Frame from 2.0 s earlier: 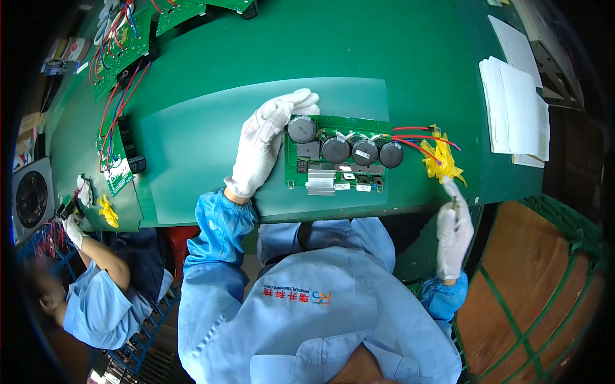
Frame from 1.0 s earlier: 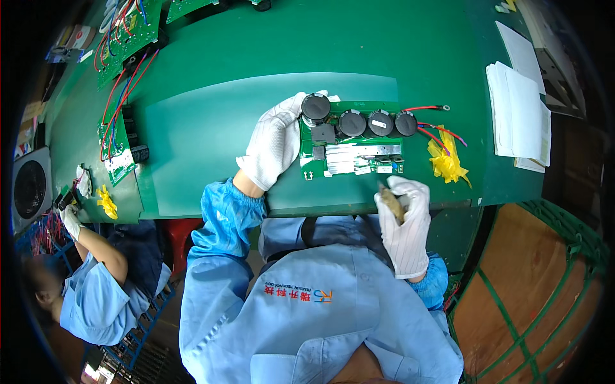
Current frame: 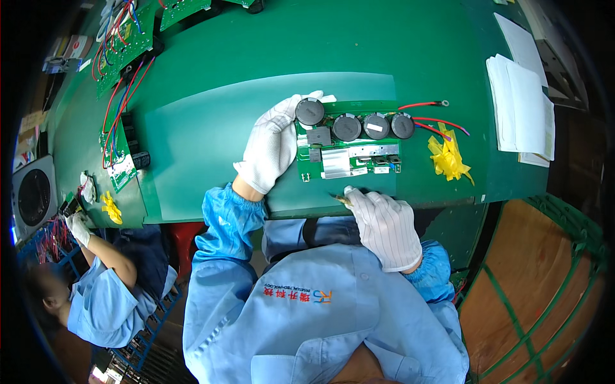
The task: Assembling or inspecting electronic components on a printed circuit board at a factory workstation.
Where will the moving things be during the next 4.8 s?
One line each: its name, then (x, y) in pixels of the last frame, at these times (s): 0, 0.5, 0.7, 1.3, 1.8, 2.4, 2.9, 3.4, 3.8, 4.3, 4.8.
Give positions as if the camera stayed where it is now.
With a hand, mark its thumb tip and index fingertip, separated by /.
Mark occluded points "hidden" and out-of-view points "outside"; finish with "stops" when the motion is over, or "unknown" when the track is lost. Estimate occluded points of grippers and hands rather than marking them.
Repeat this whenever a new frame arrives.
flat hand tool with tan taped handle: (346, 202) (405, 175) (399, 170) (397, 168) (404, 183) (390, 185) (379, 182) (380, 182) (378, 186) (394, 190) (387, 185)
left hand: (292, 106)/(311, 94) (298, 104)/(317, 97) (302, 107)/(320, 99) (304, 97)/(322, 96) (300, 96)/(322, 97) (300, 98)/(320, 97) (289, 106)/(308, 99) (297, 100)/(315, 98) (297, 103)/(315, 102) (305, 101)/(321, 100) (308, 98)/(324, 96)
right hand: (357, 204)/(357, 188) (378, 182)/(408, 153) (366, 182)/(404, 146) (371, 171)/(401, 157) (412, 195)/(414, 184) (400, 195)/(402, 176) (394, 199)/(396, 180) (392, 198)/(395, 181) (396, 202)/(390, 183) (409, 202)/(404, 179) (406, 200)/(395, 175)

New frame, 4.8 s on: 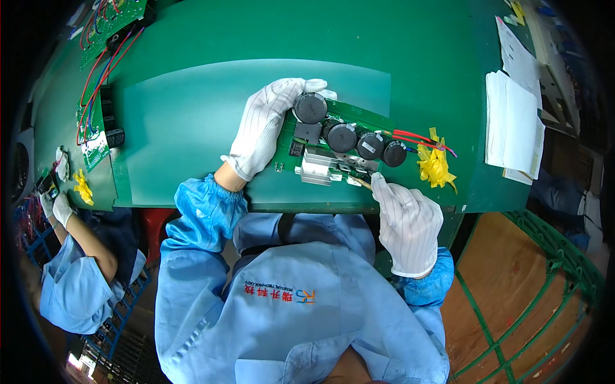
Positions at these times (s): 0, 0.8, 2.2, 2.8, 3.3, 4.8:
flat hand tool with tan taped handle: (368, 186) (356, 183) (378, 195) (371, 193) (364, 197) (371, 196)
left hand: (297, 86)/(312, 86) (292, 83)/(315, 88) (291, 84)/(313, 85) (293, 83)/(316, 87) (293, 85)/(316, 87) (291, 96)/(311, 89)
right hand: (386, 203)/(379, 176) (385, 196)/(373, 175) (396, 211)/(392, 188) (391, 209)/(392, 188) (390, 216)/(384, 191) (391, 217)/(387, 190)

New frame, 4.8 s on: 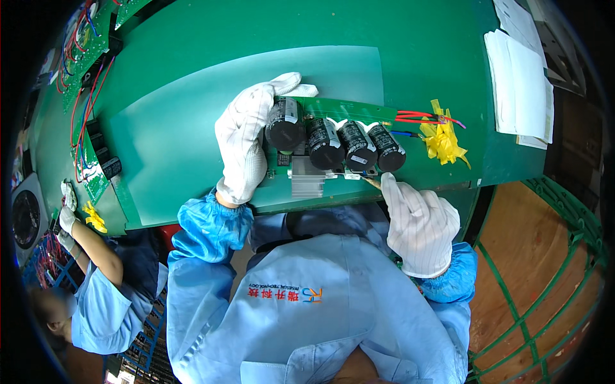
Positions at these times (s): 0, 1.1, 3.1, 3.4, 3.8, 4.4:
flat hand tool with tan taped handle: (376, 184) (388, 190) (373, 181) (370, 178) (360, 177) (334, 209)
left hand: (266, 94)/(291, 80) (255, 95)/(275, 74) (259, 81)/(280, 76) stops
right hand: (401, 203)/(392, 177) (398, 209)/(405, 185) (395, 195)/(393, 174) (388, 193)/(385, 170) (384, 191)/(376, 168) (333, 208)/(344, 173)

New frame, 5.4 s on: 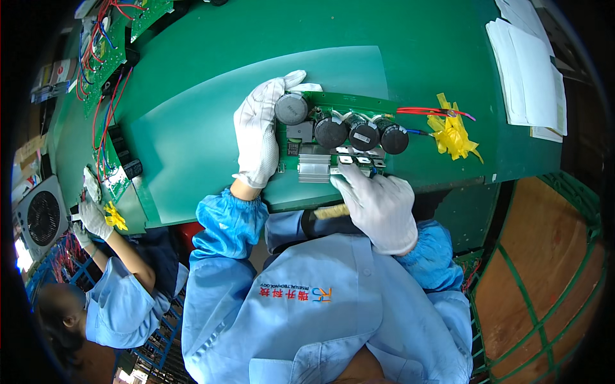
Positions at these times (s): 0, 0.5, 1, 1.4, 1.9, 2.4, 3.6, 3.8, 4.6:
green circuit board with four black capacitors and wires: (334, 135) (335, 135) (336, 132) (334, 134) (352, 131) (347, 115) (333, 119) stops
flat hand tool with tan taped handle: (332, 211) (389, 183) (385, 172) (435, 169) (455, 175) (455, 178) (345, 196) (345, 196) (327, 217)
left hand: (273, 83)/(294, 78) (273, 84)/(293, 79) (278, 85)/(297, 78) (276, 85)/(294, 78) (263, 88)/(278, 62) (292, 74)/(291, 44) (256, 69)/(282, 60) stops
right hand: (341, 187)/(349, 169) (403, 195)/(400, 174) (406, 190)/(400, 169) (436, 180)/(437, 165) (446, 179)/(456, 161) (447, 182)/(454, 163) (359, 188)/(347, 155) (360, 187)/(348, 155) (346, 198)/(332, 172)

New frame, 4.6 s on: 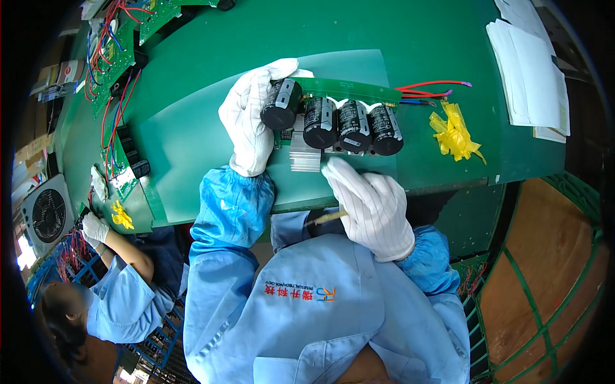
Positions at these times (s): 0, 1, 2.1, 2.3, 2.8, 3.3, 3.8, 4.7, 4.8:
green circuit board with four black capacitors and wires: (334, 120) (326, 110) (371, 156) (439, 157) (492, 153) (469, 153) (398, 147) (384, 144) (383, 142)
flat hand tool with tan taped handle: (331, 217) (409, 187) (455, 124) (514, 153) (549, 188) (540, 184) (481, 141) (471, 132) (469, 131)
left hand: (262, 76)/(286, 68) (256, 70)/(276, 60) (297, 119)/(305, 94) (234, 136)/(199, 107) (351, 151)/(337, 86) (374, 247)/(400, 232) (298, 106)/(315, 136) (307, 105)/(325, 113) (303, 104)/(326, 100)
right hand: (349, 198)/(335, 173) (397, 168)/(399, 145) (424, 145)/(421, 120) (490, 160)/(483, 136) (518, 188)/(529, 173) (516, 187)/(513, 171) (464, 147)/(457, 123) (454, 147)/(446, 116) (453, 146)/(446, 115)

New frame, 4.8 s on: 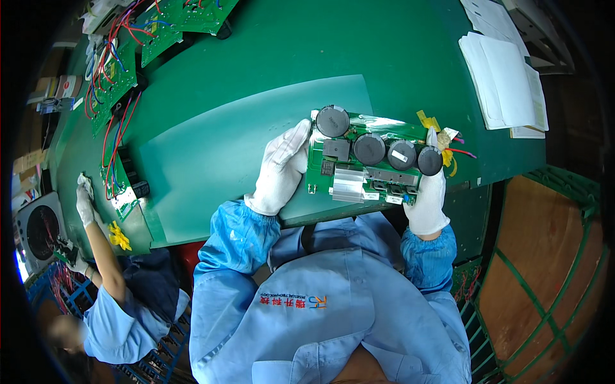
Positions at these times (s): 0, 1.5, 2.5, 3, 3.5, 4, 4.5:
green circuit board with four black capacitors and wires: (367, 157) (357, 149) stops
flat hand tool with tan taped handle: (444, 139) (388, 176) (374, 169) (369, 171) (375, 172) (411, 193) (422, 192)
left hand: (295, 128)/(315, 123) (311, 135)/(308, 126) stops
right hand: (430, 154)/(423, 128) (399, 189)/(396, 162) (394, 184)/(389, 164) (399, 194)/(393, 168) (398, 192)/(396, 173) (426, 203)/(423, 192) (436, 205)/(434, 192)

